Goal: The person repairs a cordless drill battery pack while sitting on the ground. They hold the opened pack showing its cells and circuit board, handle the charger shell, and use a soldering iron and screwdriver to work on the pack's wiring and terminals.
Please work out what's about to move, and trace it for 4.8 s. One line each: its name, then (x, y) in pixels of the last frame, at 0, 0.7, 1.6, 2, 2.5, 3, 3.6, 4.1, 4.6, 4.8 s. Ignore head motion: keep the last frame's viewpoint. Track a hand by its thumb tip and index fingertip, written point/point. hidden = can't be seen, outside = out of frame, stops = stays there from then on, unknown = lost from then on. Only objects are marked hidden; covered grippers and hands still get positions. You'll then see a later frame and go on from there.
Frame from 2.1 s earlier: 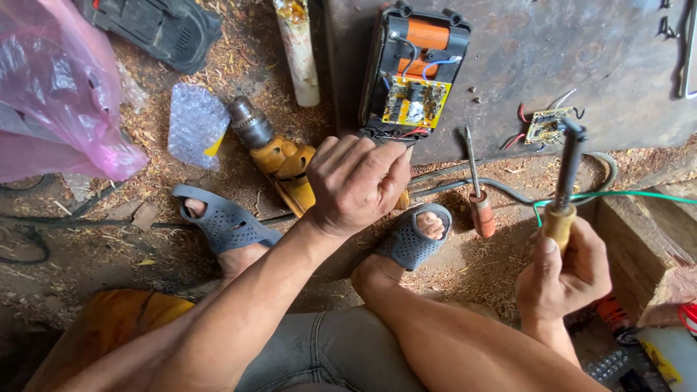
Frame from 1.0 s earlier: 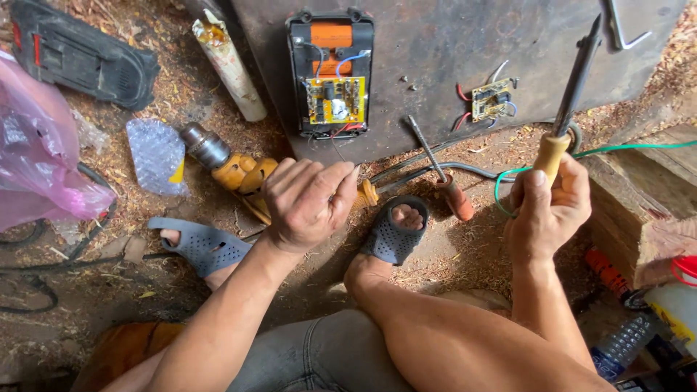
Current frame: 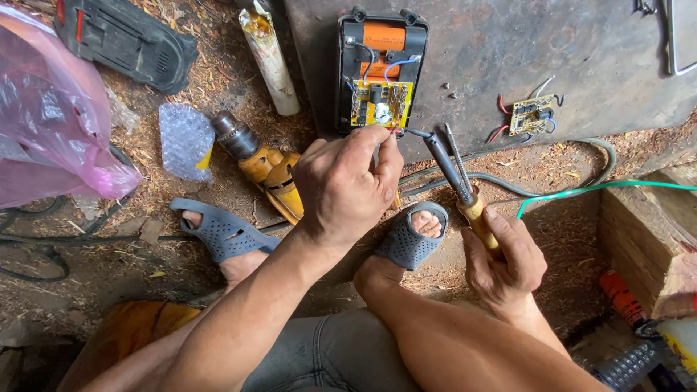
soldering iron with wooden handle: (464, 196) (464, 192) (465, 191) (481, 194) (485, 191) (480, 193) (499, 187) (514, 179) (522, 180) (523, 180)
left hand: (390, 136)/(386, 139) (393, 136)/(390, 137) (394, 137)/(390, 137) (392, 137)/(387, 138) (392, 136)/(386, 137) (394, 140)/(385, 138) (352, 139)/(338, 131) (371, 114)/(373, 86) (372, 115)/(371, 94) (372, 119)/(367, 103)
right hand: (470, 227)/(494, 211) (468, 221)/(493, 204) (468, 221)/(493, 203) (481, 221)/(511, 208) (483, 218)/(518, 206) (483, 218)/(509, 205) (493, 223)/(528, 207) (502, 222)/(537, 202) (507, 223)/(542, 202) (508, 223)/(541, 204)

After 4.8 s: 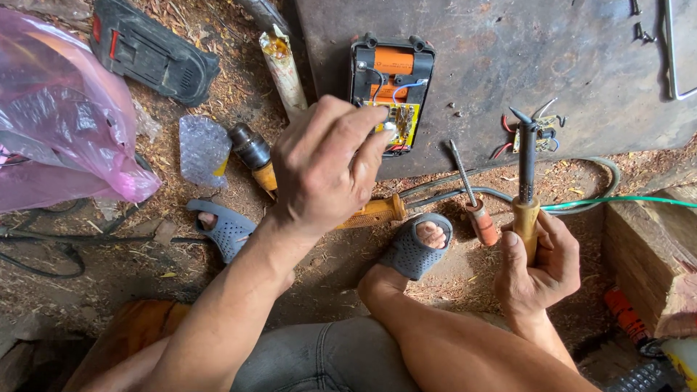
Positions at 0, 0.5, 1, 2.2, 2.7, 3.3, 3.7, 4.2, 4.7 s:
soldering iron with wooden handle: (526, 194) (533, 188) (638, 103) (601, 59) (564, 110) stops
black battery cover with red latch: (154, 54) (154, 54) (154, 54) (154, 54) (184, 98) (376, 351) outside outside (410, 350)
left hand: (385, 131)/(381, 116) (399, 179)/(393, 169) (157, 68)/(86, 46) (174, 101)/(133, 63) (195, 123)/(126, 54) outside/(357, 339) outside outside (393, 379)/(384, 330)
right hand: (511, 235)/(543, 217) (515, 229)/(547, 211) (608, 162)/(632, 150) (627, 104)/(650, 80) (640, 206)/(673, 181) (395, 350)/(377, 329) outside/(418, 358) outside/(420, 363) (457, 339)/(432, 284)

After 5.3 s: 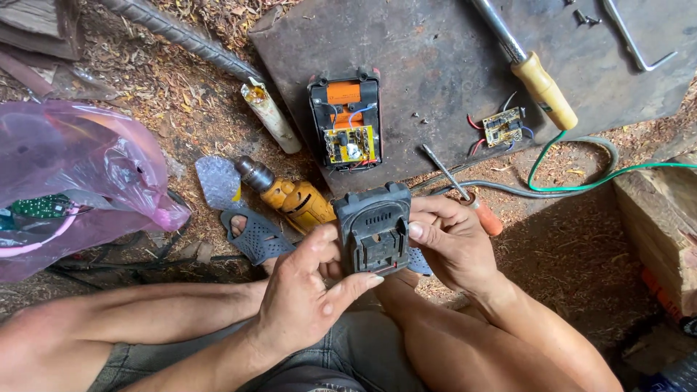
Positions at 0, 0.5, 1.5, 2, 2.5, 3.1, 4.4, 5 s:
black battery cover with red latch: (375, 232) (370, 212) (364, 223) (360, 190) (357, 196) (277, 169) (280, 189) (332, 219)
left hand: (372, 281)/(360, 239) (363, 249)/(353, 221) (345, 244)/(338, 238) (336, 222)/(333, 188) (336, 230)/(328, 195) (259, 186)/(270, 155) (257, 203)/(275, 171) (301, 243)/(314, 221)
right hand: (417, 228)/(401, 205) (410, 210)/(396, 195) (401, 228)/(395, 219) (400, 201)/(396, 180) (397, 209)/(394, 190) (363, 225)/(362, 206) (360, 233)/(357, 217) (385, 238)/(372, 213)

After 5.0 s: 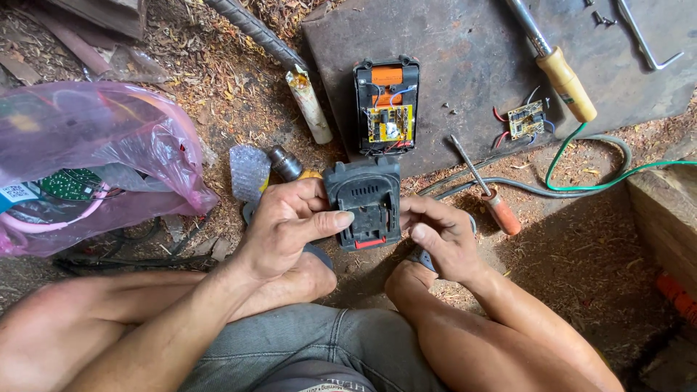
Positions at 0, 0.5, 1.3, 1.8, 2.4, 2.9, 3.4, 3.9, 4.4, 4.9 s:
black battery cover with red latch: (365, 205) (371, 215) (364, 228) (358, 230) (351, 232) (365, 240) (376, 230) (316, 236) (230, 139) (196, 106)
left hand: (344, 218)/(352, 202) (344, 218)/(355, 216) (341, 228)/(340, 235) unknown
right hand: (413, 226)/(400, 204) (407, 246)/(394, 217) (383, 267)/(374, 241) unknown

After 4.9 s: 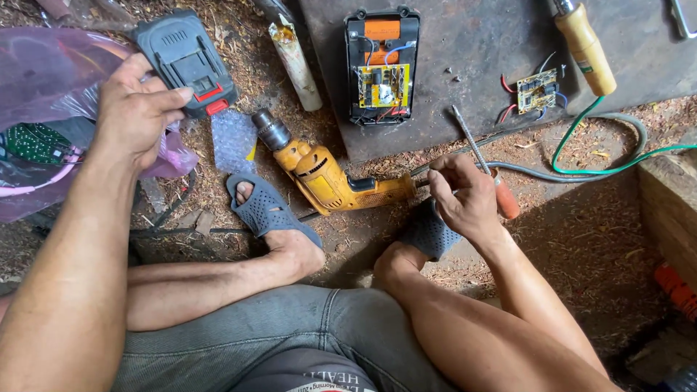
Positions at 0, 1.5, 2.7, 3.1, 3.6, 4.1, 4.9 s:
black battery cover with red latch: (185, 63) (163, 126) stops
opened battery pack with orange cells and yellow board: (382, 68) (382, 68) outside outside hidden outside outside
left hand: (189, 92)/(178, 58) (260, 84)/(272, 15) outside unknown
right hand: (431, 174)/(434, 171) (420, 154)/(436, 114) outside/(422, 341) outside unknown

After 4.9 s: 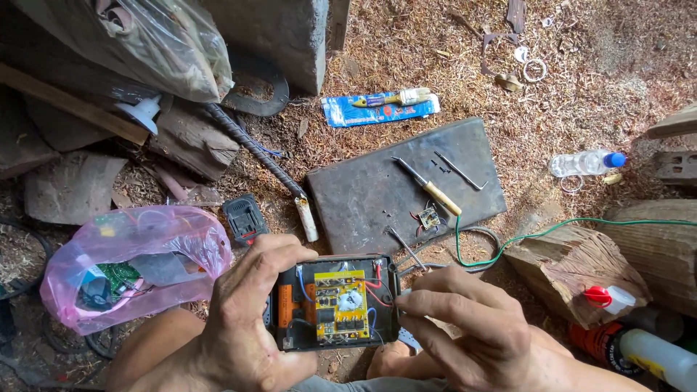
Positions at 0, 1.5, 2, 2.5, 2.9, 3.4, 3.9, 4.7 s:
opened battery pack with orange cells and yellow board: (332, 303) (339, 303) (341, 297) (349, 294) (353, 296) (347, 305) (335, 289) (340, 256)
left hand: (303, 335)/(305, 255) (318, 329)/(316, 257) (319, 327)/(320, 253) (329, 325)/(331, 254) (329, 323)/(336, 253) (314, 338)/(339, 254) (286, 314)/(320, 215) (307, 314)/(285, 309)
right hand: (408, 325)/(407, 299) (406, 328)/(403, 321) (415, 325)/(429, 293) (398, 339)/(418, 293) (402, 333)/(409, 286) (430, 319)/(413, 231) (383, 364)/(363, 206) (338, 303)/(400, 178)

